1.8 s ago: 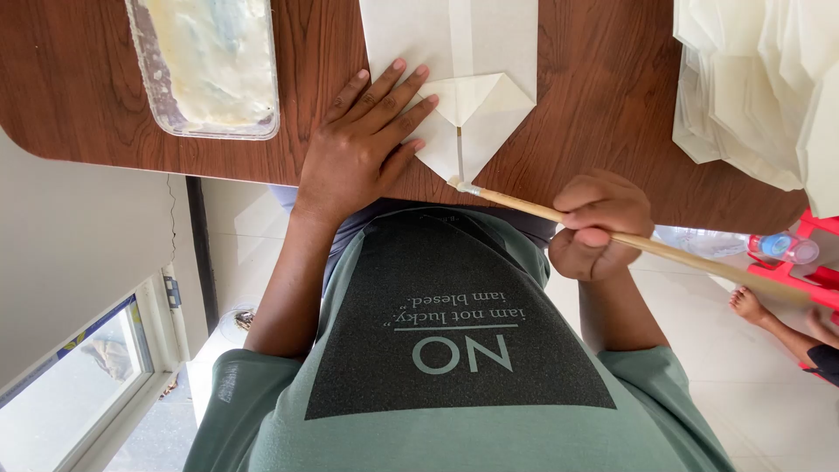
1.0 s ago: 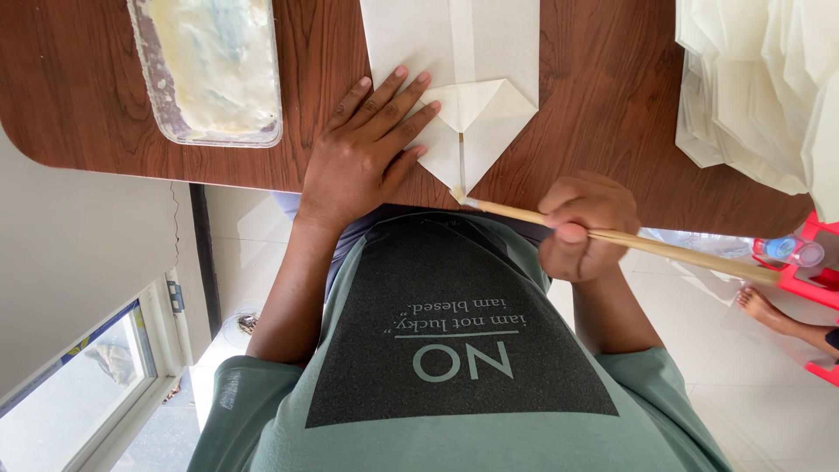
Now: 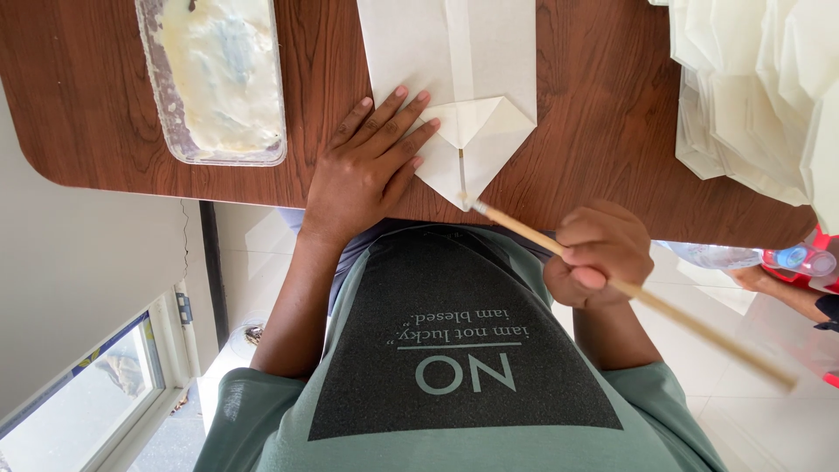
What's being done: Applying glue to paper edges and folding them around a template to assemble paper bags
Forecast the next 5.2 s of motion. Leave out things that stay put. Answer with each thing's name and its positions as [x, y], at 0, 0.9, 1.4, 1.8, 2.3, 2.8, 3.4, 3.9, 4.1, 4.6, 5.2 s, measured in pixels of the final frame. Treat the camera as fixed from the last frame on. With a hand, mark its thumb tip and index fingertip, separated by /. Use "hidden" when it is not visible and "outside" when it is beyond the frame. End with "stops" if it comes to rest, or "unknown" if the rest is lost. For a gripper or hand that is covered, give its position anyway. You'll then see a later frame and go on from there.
wooden glue brush: [629, 290] [651, 222] [644, 287] [625, 290] [607, 286] [624, 284] [609, 289] [624, 278] [639, 283] [643, 303] [609, 286]
white paper bag: [451, 79] [451, 72] [449, 75] [449, 71] [451, 73] [451, 76] [456, 92] [458, 98] stops
left hand: [418, 150]/[436, 120] [425, 153]/[443, 124] [434, 161]/[444, 125] [436, 160]/[446, 126] [466, 133]/[448, 114] stops
right hand: [589, 276]/[573, 259] [626, 220]/[590, 214] [628, 272]/[607, 258] [597, 289]/[577, 259] [578, 290]/[556, 261] [605, 277]/[574, 253] [586, 277]/[567, 257] [599, 273]/[566, 257] [635, 282]/[610, 264] [628, 299]/[599, 269] [585, 274]/[567, 251]

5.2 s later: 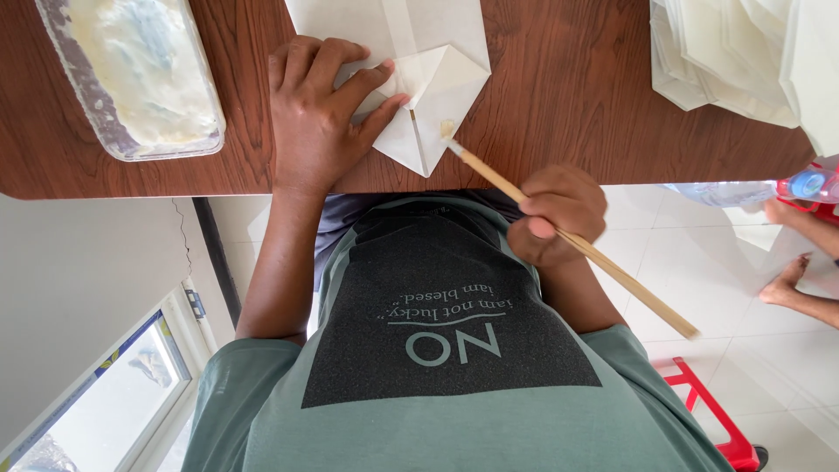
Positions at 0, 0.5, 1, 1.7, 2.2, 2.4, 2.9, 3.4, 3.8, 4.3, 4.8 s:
wooden glue brush: [569, 236] [570, 211] [570, 197] [576, 234] [611, 186] [542, 132] [288, 71] [251, 85] [226, 78] outside [621, 232]
white paper bag: [400, 52] [401, 48] [400, 51] [398, 46] [394, 30] [380, 5] [380, 5] [380, 5] [380, 5] [380, 5] [403, 55]
clear plastic glue tub: [134, 73] [134, 73] [134, 73] [134, 73] [134, 73] [134, 73] [124, 48] [126, 49] [124, 48] [141, 57] [141, 68]
left hand: [408, 88]/[386, 70] [409, 86]/[386, 70] [404, 85]/[384, 69] [382, 67]/[379, 74] [343, 71]/outside [277, 111]/[238, 68] [222, 129]/[52, 116] [221, 128]/[62, 125] [220, 129]/[62, 125] [229, 126]/[62, 116] [372, 139]/[388, 100]
right hand: [539, 227]/[526, 204] [544, 203]/[526, 187] [531, 193]/[508, 185] [559, 224]/[545, 203] [602, 178]/[578, 167] [550, 116]/[539, 126] [262, 63]/[271, 50] [228, 101]/[236, 84] [191, 81]/[203, 67] outside [599, 226]/[592, 203]

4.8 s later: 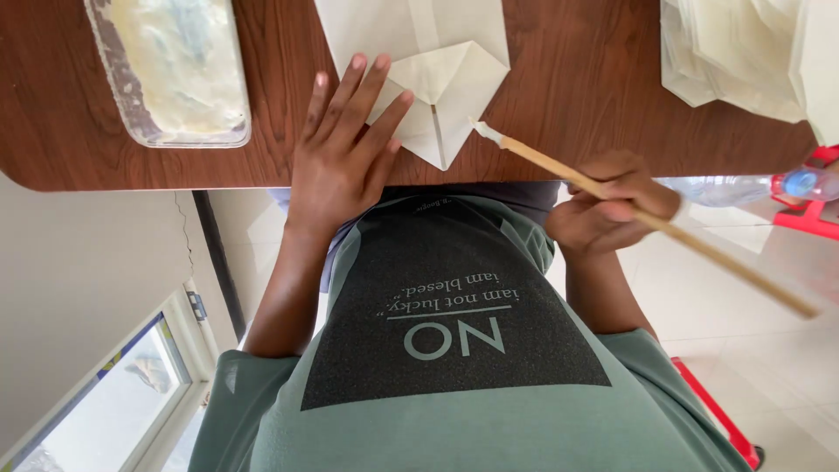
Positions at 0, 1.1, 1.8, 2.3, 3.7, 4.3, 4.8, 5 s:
wooden glue brush: [640, 215] [588, 210] [610, 202] [570, 187] [528, 50] [203, 52] [174, 28] [160, 56]
white paper bag: [422, 52] [421, 50] [419, 47] [418, 46] [386, 18] stops
left hand: [393, 132]/[411, 94] [370, 108]/[410, 70] [371, 107]/[408, 68] [363, 113]/[406, 72] [392, 129]/[366, 79] [113, 113]/[108, 114] [92, 95]/[69, 77] [279, 131]/[273, 109]
right hand: [619, 209]/[610, 190] [565, 199]/[552, 194] [577, 184]/[569, 179] [542, 177]/[521, 164] [484, 42]/[462, 57] outside outside [372, 3]/outside

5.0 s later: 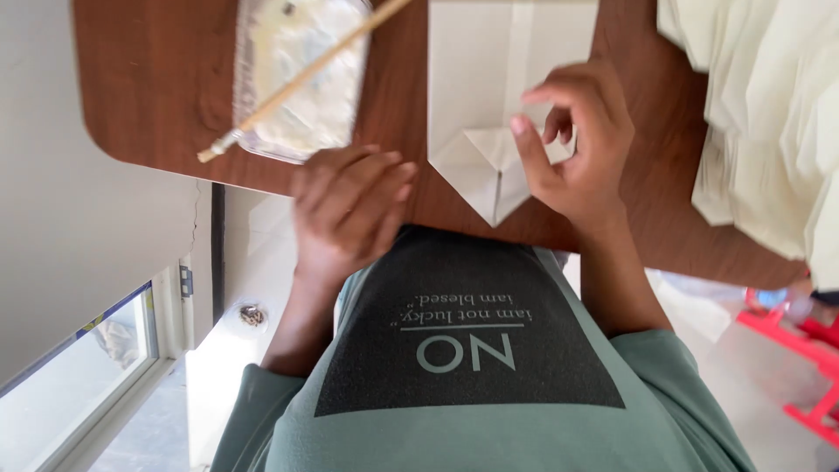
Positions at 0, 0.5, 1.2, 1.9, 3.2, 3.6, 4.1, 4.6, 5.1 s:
white paper bag: [501, 94] [504, 122] [504, 101] [504, 90] [502, 101] [504, 102] [503, 99] [508, 103] [517, 98]
left hand: [404, 183]/[407, 166] [504, 236]/[489, 171] [487, 191]/[489, 166] [491, 176]/[501, 164] [479, 180]/[505, 152] [483, 174]/[506, 153] [487, 180]/[496, 142] [495, 193]/[495, 187] [488, 193]/[498, 190]
right hand: [520, 111]/[528, 105] [511, 230]/[515, 232] [521, 175]/[525, 169] [531, 162]/[534, 157] [526, 184]/[552, 151] [523, 188]/[560, 137] [511, 154]/[537, 143] [525, 202]/[529, 177] [557, 176]/[597, 162]

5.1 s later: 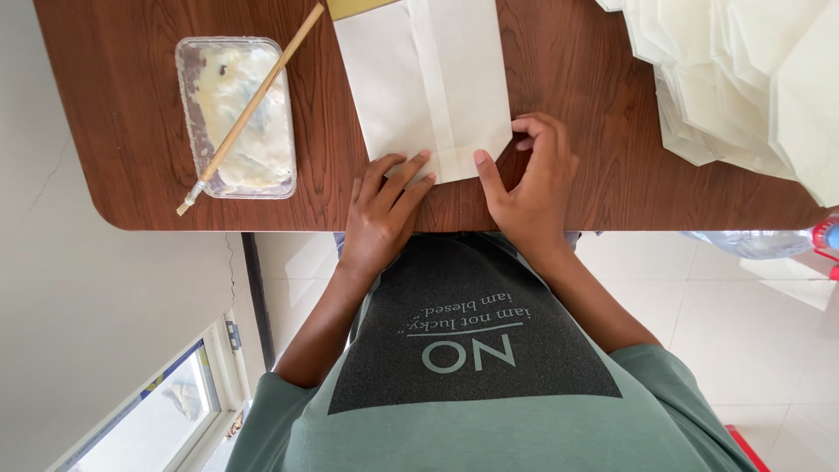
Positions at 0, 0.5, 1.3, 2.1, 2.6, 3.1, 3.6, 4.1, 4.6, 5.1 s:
white paper bag: [426, 89] [465, 106] [348, 229] [585, 92] [745, 105] [821, 67] stops
yellow cardboard template: [357, 7] [311, 38] [145, 261] [198, 165] [315, 59] [392, 102] [499, 120] [478, 123] stops
left hand: [423, 185]/[432, 179] [375, 233]/[349, 201] [185, 312]/[185, 259] [28, 248]/[53, 164] [369, 77]/[336, 36] [382, 173]/[388, 147] [408, 219]/[407, 241] outside outside outside
right hand: [477, 151]/[514, 128] [623, 184]/[641, 144] [462, 245]/[459, 230] [695, 190]/[684, 195] [772, 208]/[754, 196] [763, 225]/[744, 213] [580, 187]/[593, 151] outside outside outside

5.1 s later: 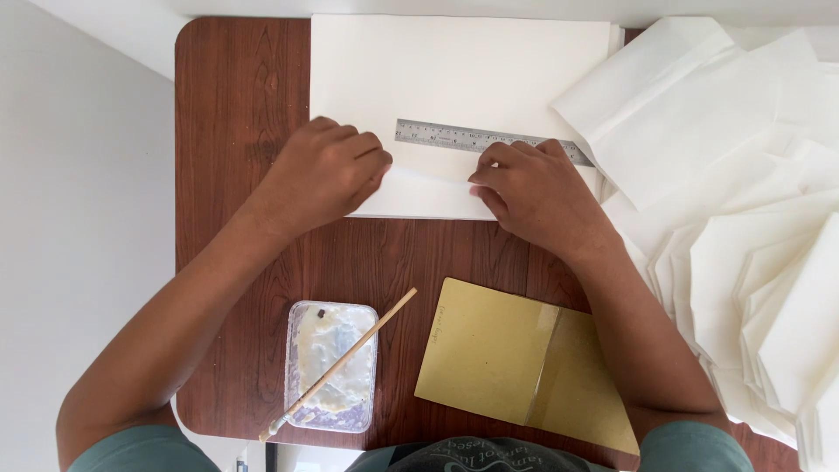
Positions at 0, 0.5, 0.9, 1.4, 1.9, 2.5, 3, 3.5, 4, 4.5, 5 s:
yellow cardboard template: [537, 363] [537, 363] [537, 363] [537, 363] [537, 363] [551, 356] [564, 410] outside outside outside [545, 354]
white paper sheet: [456, 105] [456, 105] [456, 98] [384, 179] [436, 389] outside outside outside [528, 413] [486, 356] [486, 356]
left hand: [380, 166]/[375, 168] [365, 188]/[375, 185] [364, 154]/[379, 155] [209, 238]/[235, 238] outside [555, 426]/[574, 393] [569, 427]/[600, 451] outside outside outside [408, 431]/[311, 411]
right hand: [483, 191]/[481, 185] [472, 189]/[501, 184] [478, 185]/[481, 170] [578, 200]/[561, 206] outside outside outside outside outside outside [588, 449]/[575, 391]

